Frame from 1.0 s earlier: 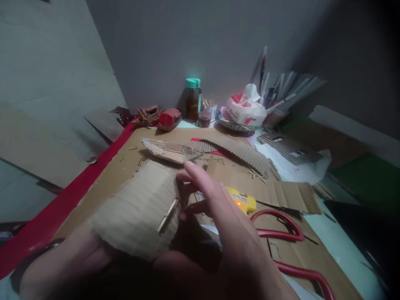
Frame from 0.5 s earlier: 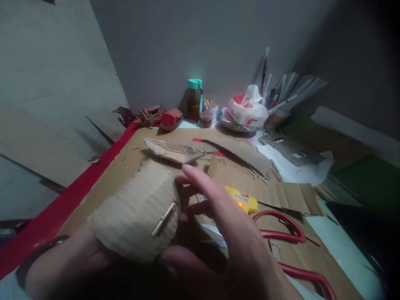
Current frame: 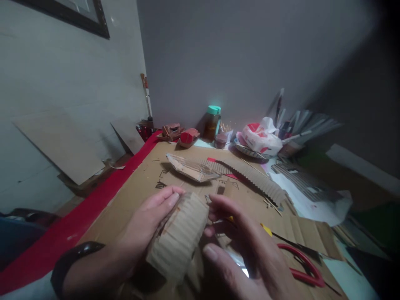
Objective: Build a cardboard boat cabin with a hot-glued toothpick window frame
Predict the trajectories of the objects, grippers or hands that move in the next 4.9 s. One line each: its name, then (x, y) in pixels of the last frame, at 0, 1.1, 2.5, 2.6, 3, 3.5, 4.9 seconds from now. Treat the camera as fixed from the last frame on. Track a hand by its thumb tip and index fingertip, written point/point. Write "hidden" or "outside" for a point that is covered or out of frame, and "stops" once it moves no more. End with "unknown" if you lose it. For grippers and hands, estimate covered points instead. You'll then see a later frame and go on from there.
corrugated cardboard cabin piece with window slots: (179, 236) (191, 205) (186, 232) (185, 232) (190, 225) (183, 225) (179, 229)
left hand: (183, 191)/(187, 198) (189, 203)/(183, 174) (192, 212)/(194, 195) (192, 212)/(192, 195) (173, 236)/(183, 193) (166, 221)/(174, 194) (156, 232)/(184, 206)
right hand: (205, 241)/(210, 201) (224, 219)/(222, 234) (201, 246)/(202, 204) (203, 248)/(201, 205) (203, 235)/(203, 202) (201, 248)/(197, 204) (191, 256)/(179, 217)

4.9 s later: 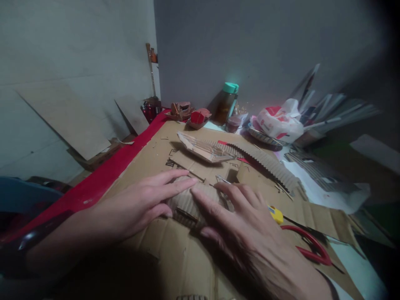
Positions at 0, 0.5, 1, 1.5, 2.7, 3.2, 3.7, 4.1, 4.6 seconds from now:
corrugated cardboard cabin piece with window slots: (193, 203) (192, 205) (197, 207) (222, 181) hidden (203, 166) (207, 168) (210, 171) (219, 170)
left hand: (168, 204)/(200, 181) (166, 204)/(197, 183) (170, 203)/(200, 184) (191, 164)/(205, 159) unknown
right hand: (205, 227)/(194, 191) (202, 230)/(194, 191) (238, 213)/(215, 191) (248, 196)/(244, 215) (326, 154)/(315, 154) (265, 155)/(268, 154) (264, 156)/(268, 153) (262, 157)/(266, 154) (283, 154)/(286, 154)

